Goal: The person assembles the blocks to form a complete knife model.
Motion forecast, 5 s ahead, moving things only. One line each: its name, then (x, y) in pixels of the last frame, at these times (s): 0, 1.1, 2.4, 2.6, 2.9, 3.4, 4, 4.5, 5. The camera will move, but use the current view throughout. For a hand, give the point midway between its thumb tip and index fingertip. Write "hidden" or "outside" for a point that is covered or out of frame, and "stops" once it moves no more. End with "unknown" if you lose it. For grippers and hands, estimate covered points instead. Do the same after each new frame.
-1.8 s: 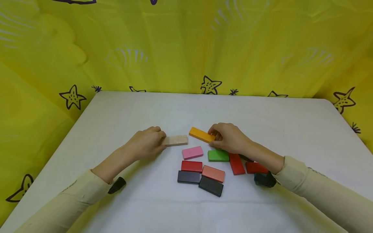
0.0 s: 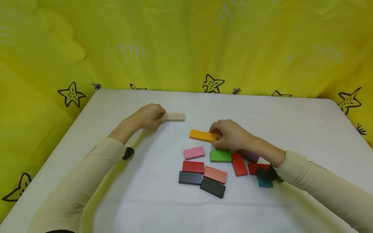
long yellow-orange block: (203, 136) (196, 118) stops
short natural wood block: (226, 145) (226, 145) (226, 145) (226, 145) (226, 145) (228, 144) (227, 144) (226, 141) (223, 127)
right hand: (214, 138) (207, 119) (220, 138) (224, 142) (233, 143) (235, 144) (234, 145) (233, 142) (230, 128)

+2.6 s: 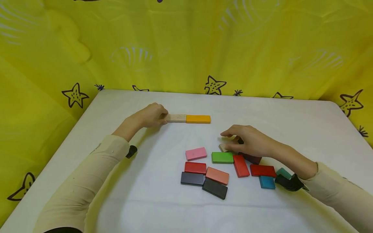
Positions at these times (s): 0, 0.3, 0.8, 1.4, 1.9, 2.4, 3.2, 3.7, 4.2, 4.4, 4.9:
short natural wood block: (226, 146) (226, 146) (230, 145) (229, 145) (228, 142) (225, 128) (220, 119) stops
right hand: (226, 143) (235, 144) (237, 145) (235, 146) (235, 143) (232, 129) (226, 120) (225, 120) (225, 121) (219, 128) (209, 146)

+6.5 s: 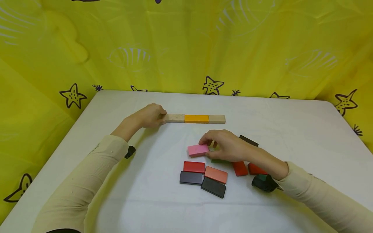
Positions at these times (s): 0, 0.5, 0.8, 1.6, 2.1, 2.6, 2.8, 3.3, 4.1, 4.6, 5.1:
pink block: (198, 150) (207, 144) (216, 137) (236, 123) (238, 120) (234, 120) stops
right hand: (206, 150) (215, 145) (224, 139) (244, 125) (245, 122) (240, 121) (241, 122) (238, 120) (209, 153) (200, 170) (199, 169)

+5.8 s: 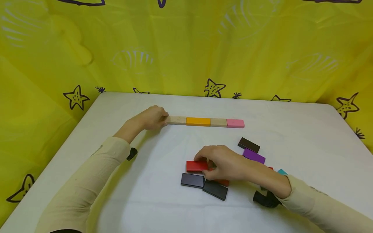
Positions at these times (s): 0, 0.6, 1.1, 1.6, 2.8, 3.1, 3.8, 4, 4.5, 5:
red block: (198, 166) (216, 150) (236, 136) (250, 130) (254, 126) stops
right hand: (202, 168) (223, 153) (243, 140) (257, 133) (259, 128) (258, 126) (256, 126) (255, 132) (255, 146) (258, 147)

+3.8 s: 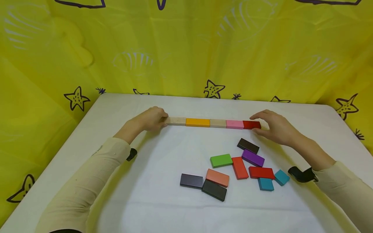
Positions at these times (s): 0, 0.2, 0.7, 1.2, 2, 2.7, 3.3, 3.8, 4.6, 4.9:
dark brown block: (248, 146) (248, 146) (248, 146) (249, 146) (242, 143) (219, 136) (211, 133) (210, 131) stops
right hand: (255, 126) (254, 133) (255, 147) (258, 148) (250, 146) (227, 138) (219, 134) (218, 132) (217, 132) (217, 139)

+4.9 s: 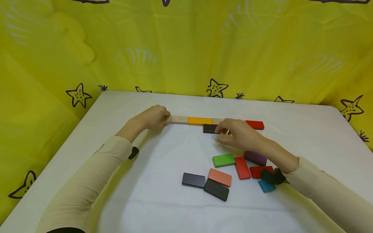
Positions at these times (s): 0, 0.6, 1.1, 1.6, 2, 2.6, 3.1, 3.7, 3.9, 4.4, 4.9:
salmon block: (220, 177) (220, 177) (220, 177) (220, 177) (220, 175) (224, 162) (228, 143) (230, 134) (231, 133) (230, 132) (230, 130)
right hand: (219, 138) (225, 160) (228, 175) (229, 181) (229, 179) (234, 166) (237, 147) (238, 137) (239, 136) (237, 134) (236, 133)

